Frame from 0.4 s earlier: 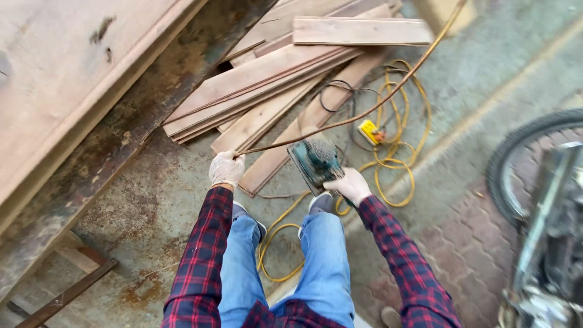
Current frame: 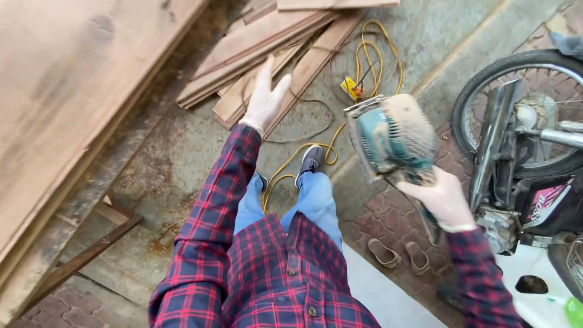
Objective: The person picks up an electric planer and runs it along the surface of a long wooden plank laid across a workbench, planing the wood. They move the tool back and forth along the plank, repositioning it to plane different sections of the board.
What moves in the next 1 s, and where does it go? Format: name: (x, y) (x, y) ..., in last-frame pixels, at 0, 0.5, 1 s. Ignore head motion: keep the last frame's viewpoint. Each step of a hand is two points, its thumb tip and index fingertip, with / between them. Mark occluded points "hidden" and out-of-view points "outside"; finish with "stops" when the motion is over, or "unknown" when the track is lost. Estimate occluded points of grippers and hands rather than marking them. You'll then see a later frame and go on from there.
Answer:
teal handheld electric planer: (394, 141) (406, 180) (114, 155)
left hand: (288, 79)/(272, 58) (173, 146)/(210, 115) outside/(47, 112)
right hand: (402, 185)/(406, 177) (435, 282)/(446, 235) (197, 193)/(194, 151)

